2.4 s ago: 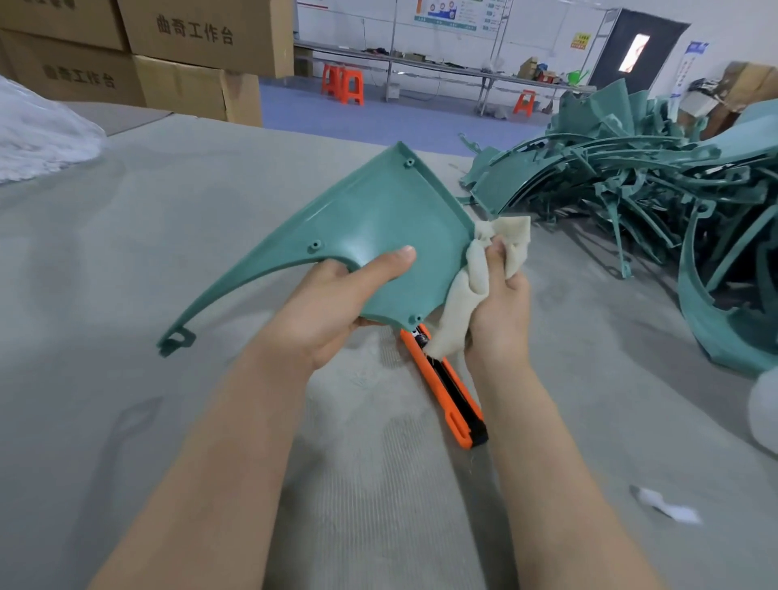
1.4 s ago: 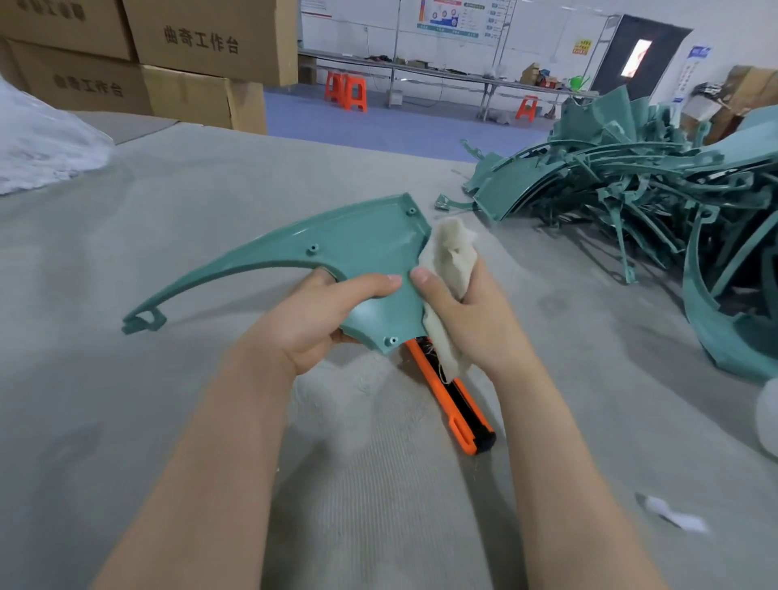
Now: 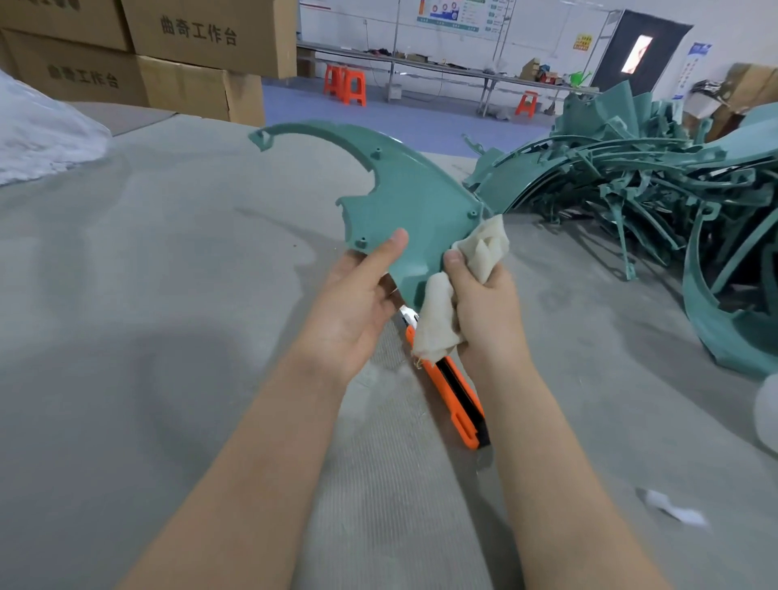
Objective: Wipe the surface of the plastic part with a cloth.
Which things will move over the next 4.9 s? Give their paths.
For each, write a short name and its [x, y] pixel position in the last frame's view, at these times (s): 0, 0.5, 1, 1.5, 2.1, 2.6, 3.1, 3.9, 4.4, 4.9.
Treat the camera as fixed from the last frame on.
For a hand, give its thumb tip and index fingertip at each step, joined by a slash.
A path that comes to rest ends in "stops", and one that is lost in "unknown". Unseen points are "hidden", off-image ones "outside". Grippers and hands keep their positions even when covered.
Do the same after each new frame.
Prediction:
curved green plastic part: [407, 209] [402, 218] [404, 225] [408, 226] [407, 227] [408, 230] [407, 232] [408, 231] [397, 229] [385, 220]
off-white cloth: [459, 280] [474, 280] [461, 280] [457, 287] [451, 293] [448, 297] [446, 303] [444, 306] [478, 284] [410, 283]
left hand: [405, 236]/[410, 226] [405, 241]/[409, 224] [405, 247]/[408, 227] [406, 253]/[412, 235] [408, 259]/[414, 239] [405, 261]/[414, 244] [406, 264]/[412, 242] [405, 265]/[411, 243] [396, 254]/[400, 234] [396, 258]/[403, 243]
right hand: [442, 253]/[437, 258] [484, 230]/[455, 254] [434, 253]/[433, 253] [431, 272]/[434, 268] [425, 267]/[424, 264] [424, 269]/[424, 273] [420, 273]/[418, 274] [416, 272]/[414, 274] [479, 241]/[474, 255] [408, 277]/[404, 261]

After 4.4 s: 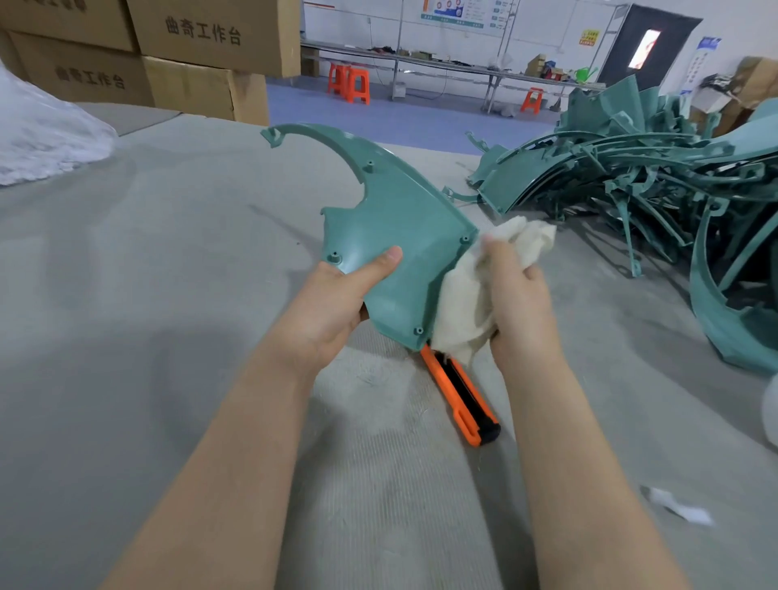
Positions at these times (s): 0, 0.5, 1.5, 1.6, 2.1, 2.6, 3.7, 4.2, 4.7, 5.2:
curved green plastic part: [399, 225] [387, 216] [386, 215] [405, 229] [393, 233] [389, 221] [398, 221] [392, 219] [408, 224] [412, 225]
off-white cloth: [480, 280] [412, 280] [410, 281] [441, 280] [508, 260] [427, 291] [426, 284] [479, 287] [460, 295] [460, 300]
left hand: [398, 250]/[401, 230] [398, 255]/[405, 239] [399, 255]/[404, 237] [413, 264]/[418, 246] [402, 254]/[405, 236] [399, 253]/[401, 234] [405, 253]/[407, 235] [393, 238]/[394, 219] [407, 252]/[413, 234] [408, 255]/[413, 235]
right hand: [481, 237]/[477, 251] [410, 273]/[406, 258] [417, 269]/[416, 265] [448, 263]/[447, 264] [492, 222]/[490, 223] [421, 273]/[429, 275] [424, 268]/[423, 279] [476, 255]/[475, 255] [431, 266]/[436, 254] [431, 268]/[435, 265]

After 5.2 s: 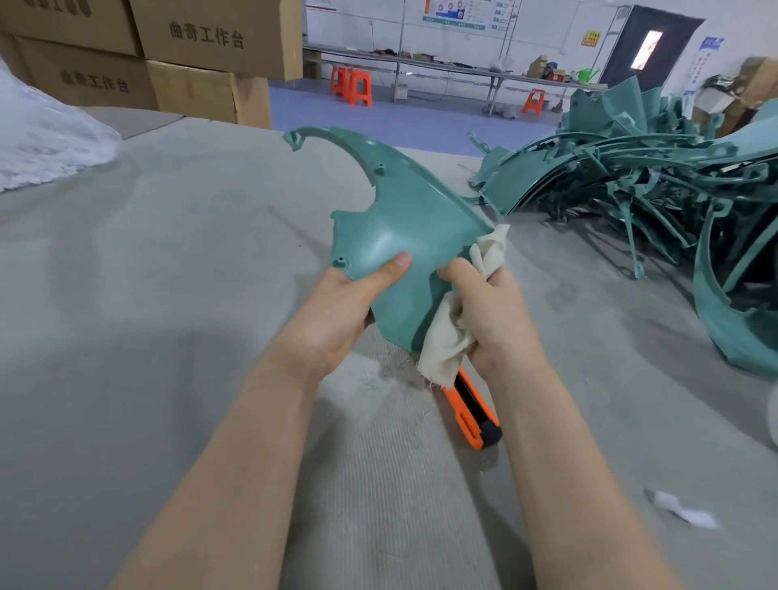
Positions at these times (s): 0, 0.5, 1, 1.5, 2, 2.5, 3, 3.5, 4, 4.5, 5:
curved green plastic part: [413, 228] [414, 228] [414, 230] [408, 231] [407, 227] [408, 230] [391, 234] [401, 225] [411, 224] [404, 221] [404, 227]
off-white cloth: [462, 302] [462, 305] [458, 307] [455, 306] [454, 305] [454, 307] [463, 300] [437, 282] [451, 281] [433, 282] [436, 292]
left hand: [409, 257]/[414, 237] [411, 258]/[416, 235] [410, 259]/[418, 241] [406, 257]/[411, 238] [404, 253]/[409, 235] [407, 254]/[411, 235] [396, 253]/[398, 235] [408, 259]/[410, 239] [419, 262]/[422, 240] [413, 256]/[418, 233] [411, 264]/[412, 245]
right hand: [433, 270]/[437, 267] [434, 269]/[437, 265] [433, 269]/[434, 270] [433, 273]/[434, 269] [429, 274]/[436, 267] [427, 276]/[434, 274] [448, 281]/[449, 282] [428, 263]/[431, 262] [448, 259]/[443, 270] [431, 266]/[427, 274] [440, 274]/[439, 272]

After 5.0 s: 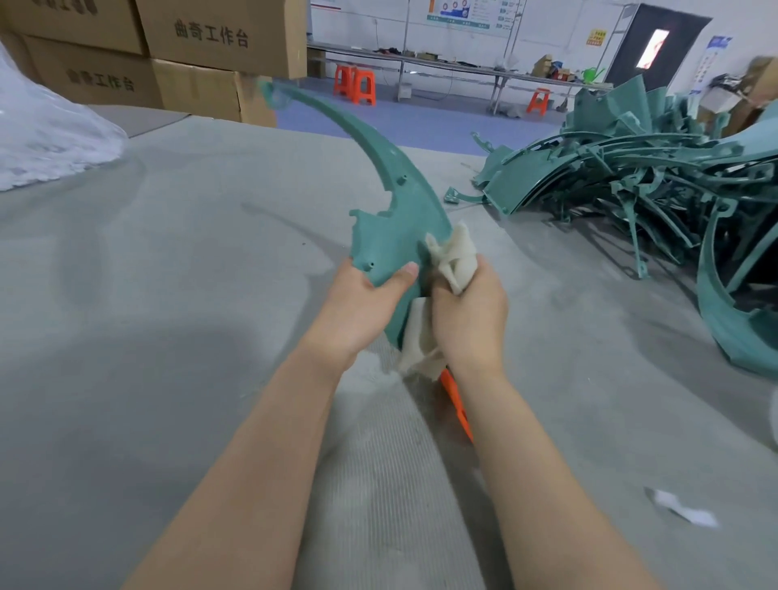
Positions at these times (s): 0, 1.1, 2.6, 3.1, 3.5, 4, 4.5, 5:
off-white cloth: [439, 290] [465, 279] stops
right hand: [443, 272]/[442, 270] [448, 261]/[467, 252] [437, 270]/[463, 257] [447, 270]/[461, 255] [446, 269]/[470, 256] [444, 268]/[462, 258] stops

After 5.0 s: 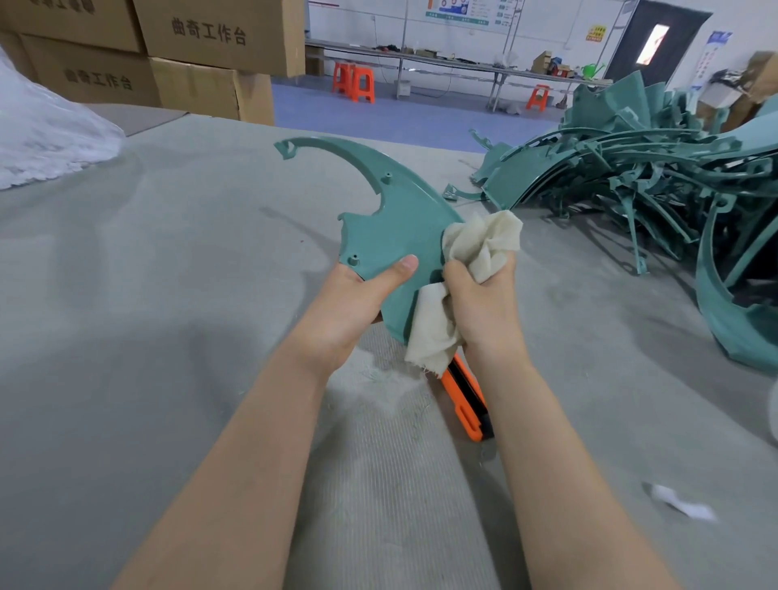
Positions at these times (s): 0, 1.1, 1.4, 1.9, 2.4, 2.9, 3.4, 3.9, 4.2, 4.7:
curved green plastic part: [405, 228] [393, 218] [410, 218] [425, 234] [432, 233] [422, 226] [407, 216] [418, 220] [426, 218] [418, 219]
off-white cloth: [462, 276] [527, 263] [481, 269] [495, 282] [482, 294] [475, 296] [446, 303] [449, 307] [444, 313] [437, 321]
left hand: [414, 257]/[421, 236] [402, 240]/[398, 216] [417, 251]/[417, 226] [431, 262]/[428, 237] [441, 261]/[438, 249] [433, 254]/[431, 239] [416, 244]/[413, 225] [427, 249]/[418, 232] [429, 252]/[427, 236] [420, 248]/[413, 228]
right hand: [444, 269]/[458, 255] [523, 241]/[516, 239] [468, 251]/[464, 239] [490, 243]/[472, 259] [480, 260]/[467, 269] [468, 255]/[457, 264] [442, 262]/[434, 256] [459, 276]/[441, 279] [455, 275]/[438, 275] [446, 282]/[430, 276]

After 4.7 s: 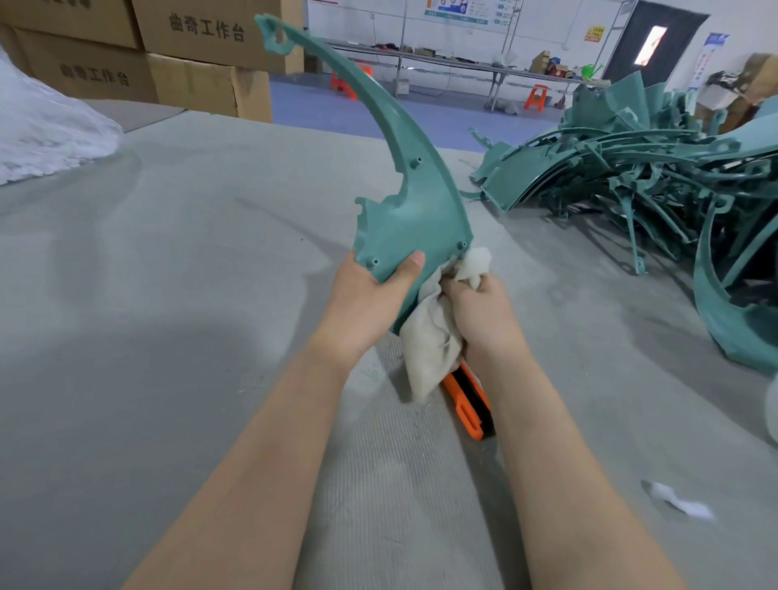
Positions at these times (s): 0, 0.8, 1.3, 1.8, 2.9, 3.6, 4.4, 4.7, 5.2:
curved green plastic part: [419, 218] [411, 210] [423, 216] [413, 217] [397, 244] [404, 248] [395, 228] stops
off-white cloth: [438, 320] [447, 307] [448, 315] [447, 316] [472, 309] [470, 305] [436, 316] stops
left hand: [421, 247]/[415, 226] [418, 242]/[415, 228] [426, 252]/[427, 230] [420, 247]/[418, 228] [394, 245]/[401, 239] [402, 249]/[412, 242] [393, 236]/[403, 231] [397, 238]/[408, 235] [399, 239]/[410, 235]
right hand: [447, 281]/[430, 275] [448, 272]/[441, 271] [461, 269]/[460, 285] [459, 271]/[463, 285] [460, 244]/[459, 267] [471, 240]/[466, 263] [410, 265]/[418, 257] [420, 276]/[422, 258] [425, 273]/[431, 261]

